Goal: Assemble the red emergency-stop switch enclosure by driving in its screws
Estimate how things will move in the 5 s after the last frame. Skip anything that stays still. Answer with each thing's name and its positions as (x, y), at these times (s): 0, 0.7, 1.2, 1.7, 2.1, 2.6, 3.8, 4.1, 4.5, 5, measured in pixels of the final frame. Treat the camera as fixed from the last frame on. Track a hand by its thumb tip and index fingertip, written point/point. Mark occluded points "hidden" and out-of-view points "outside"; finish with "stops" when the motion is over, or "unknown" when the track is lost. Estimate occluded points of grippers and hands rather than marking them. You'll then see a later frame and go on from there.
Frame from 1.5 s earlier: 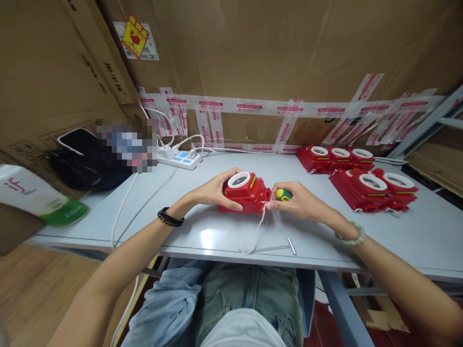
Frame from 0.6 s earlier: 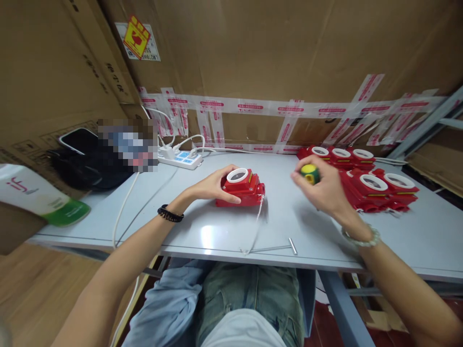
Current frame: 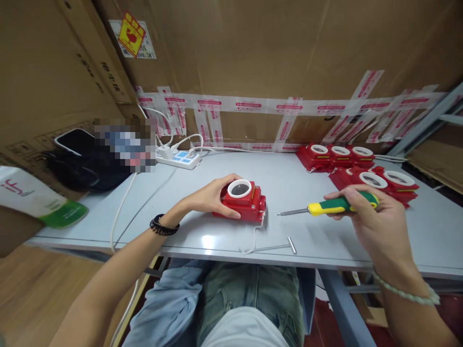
green and yellow screwdriver: (327, 206) (322, 222) (320, 224) (318, 232) (308, 222) (301, 226) (302, 227) (300, 226) (300, 224) (300, 220)
left hand: (242, 218)/(247, 188) (243, 226)/(246, 194) (242, 225)/(245, 193) (241, 228)/(246, 195) (241, 225)/(245, 194) (240, 226)/(245, 197) (243, 224)/(256, 192) (246, 222)/(260, 216) (238, 220)/(259, 226) (242, 222)/(258, 225)
right hand: (342, 188)/(339, 193) (341, 206)/(340, 214) (340, 209)/(339, 217) (338, 227)/(334, 229) (318, 228)/(325, 217) (314, 227)/(315, 224) (315, 228)/(319, 223) (313, 226)/(315, 225) (316, 203)/(340, 227) (317, 200)/(330, 228)

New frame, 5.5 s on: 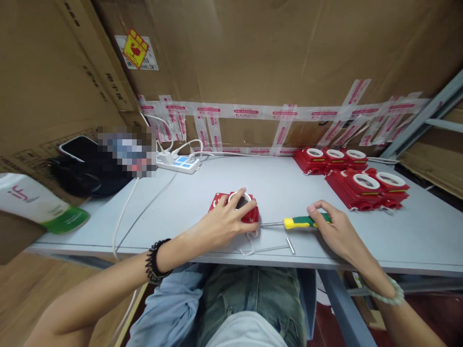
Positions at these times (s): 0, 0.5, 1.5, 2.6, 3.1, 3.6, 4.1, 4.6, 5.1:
green and yellow screwdriver: (297, 223) (297, 224) (316, 203) (276, 185) (276, 186) (302, 208) (298, 230) stops
left hand: (239, 224)/(256, 225) (240, 225)/(257, 226) (240, 223)/(258, 224) (221, 173)/(224, 175) (229, 216)/(242, 190) (233, 226)/(247, 198) (250, 229)/(259, 199) stops
right hand: (308, 207)/(312, 216) (311, 212)/(315, 225) (337, 189)/(335, 205) (281, 194)/(278, 186) (281, 195)/(278, 187) (312, 217)/(305, 211) (314, 236)/(301, 229) (309, 236)/(297, 228) (310, 237)/(298, 229)

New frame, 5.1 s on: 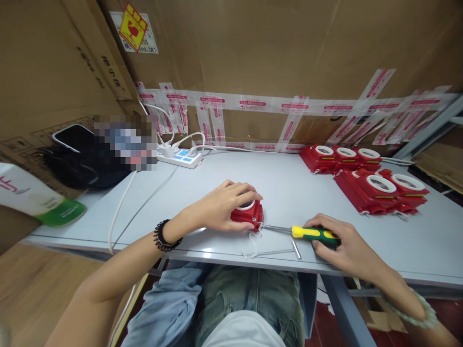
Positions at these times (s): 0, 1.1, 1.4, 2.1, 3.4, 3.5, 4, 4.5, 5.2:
red switch enclosure with white ring: (241, 212) (238, 208) (238, 209) (238, 209) (236, 208) (235, 208) (236, 209) (236, 209) (231, 204)
green and yellow screwdriver: (302, 232) (302, 232) (302, 233) (302, 233) (300, 232) (300, 231) (299, 231) (303, 231) (315, 230)
left hand: (254, 227)/(262, 201) (259, 227)/(256, 227) (259, 227)/(255, 228) (258, 226)/(255, 228) (257, 226)/(259, 222) (257, 227)/(258, 222) (258, 226)/(258, 222) (258, 227)/(259, 223) (265, 221)/(259, 223)
right hand: (318, 242)/(305, 232) (317, 240)/(304, 232) (316, 241)/(303, 232) (315, 242)/(303, 232) (299, 234)/(303, 232) (301, 228)/(301, 227) (300, 228)/(303, 232) (301, 236)/(304, 229) (314, 236)/(318, 229)

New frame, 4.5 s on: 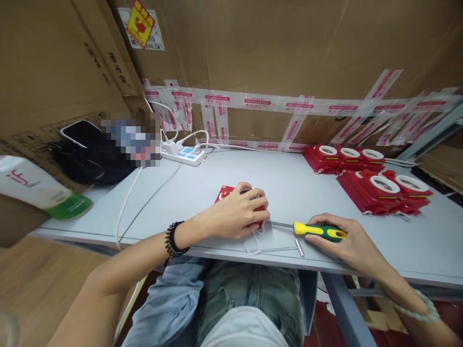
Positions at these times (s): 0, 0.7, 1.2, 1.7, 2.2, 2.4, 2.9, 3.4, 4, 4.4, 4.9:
green and yellow screwdriver: (306, 229) (318, 229) (322, 223) (306, 225) (303, 224) (302, 225) (301, 223) (298, 219) (297, 220) (299, 218) (316, 225)
left hand: (262, 224)/(263, 220) (269, 218)/(262, 221) (270, 217)/(265, 218) (261, 221)/(267, 208) (261, 220)/(261, 217) stops
right hand: (304, 234)/(307, 227) (318, 234)/(321, 227) (319, 229)/(324, 223) (306, 230)/(307, 224) (304, 229)/(304, 225) (304, 229)/(304, 225) (301, 227)/(304, 223) (298, 225)/(301, 219) (294, 229)/(297, 220) (295, 220)/(295, 220) (314, 226)/(313, 226)

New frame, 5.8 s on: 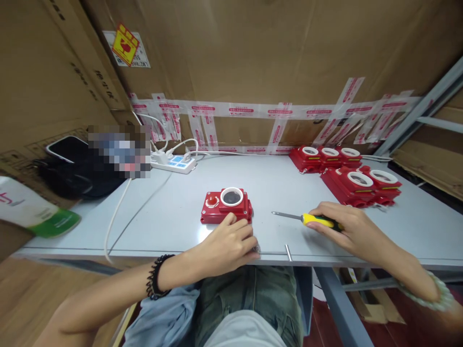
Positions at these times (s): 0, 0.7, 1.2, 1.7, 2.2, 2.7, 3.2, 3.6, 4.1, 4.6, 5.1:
green and yellow screwdriver: (309, 219) (290, 240) (291, 230) (287, 178) (289, 206) (286, 212) stops
white string: hidden hidden (249, 248) (248, 247) (259, 250) (259, 249) (253, 241) (250, 242) (252, 244) stops
metal T-handle wrench: (276, 253) (272, 250) (269, 245) stops
left hand: (260, 254)/(249, 247) (257, 249)/(252, 249) (255, 249)/(251, 245) (237, 216)/(238, 197) (259, 248)/(254, 246) (258, 245)/(255, 246) (250, 235)/(248, 237) (242, 228)/(244, 233) (248, 238)/(254, 233) (250, 243)/(254, 246) (249, 241)/(256, 244)
right hand: (308, 223)/(308, 221) (287, 251)/(292, 247) (286, 237)/(291, 236) (285, 187)/(288, 180) (291, 211)/(291, 206) (283, 215)/(284, 210) (257, 239)/(255, 243) (257, 244)/(258, 254) stops

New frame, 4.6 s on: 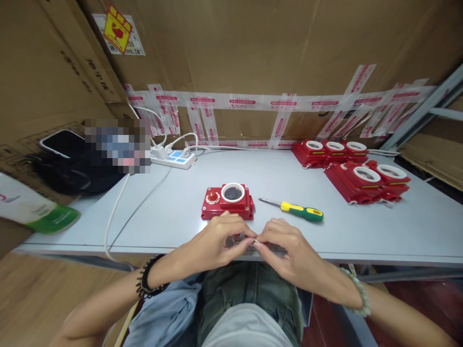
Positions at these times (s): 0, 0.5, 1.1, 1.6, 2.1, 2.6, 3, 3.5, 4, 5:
red switch enclosure with white ring: (227, 202) (227, 202) (227, 202) (227, 202) (227, 202) (233, 203) (242, 202) stops
green and yellow screwdriver: (292, 208) (292, 208) (292, 208) (292, 208) (293, 208) (293, 204) (318, 162) (281, 164) stops
left hand: (252, 241)/(257, 243) (252, 239)/(259, 242) (248, 236)/(256, 238) (253, 237)/(255, 238) (257, 233)/(270, 233) (240, 216)/(239, 183) (256, 213)/(256, 183) stops
right hand: (258, 244)/(257, 251) (260, 243)/(260, 251) (262, 243)/(268, 256) (266, 241)/(268, 236) (290, 208)/(287, 204) (305, 209)/(304, 204) (317, 133)/(323, 147) (279, 138)/(288, 152) stops

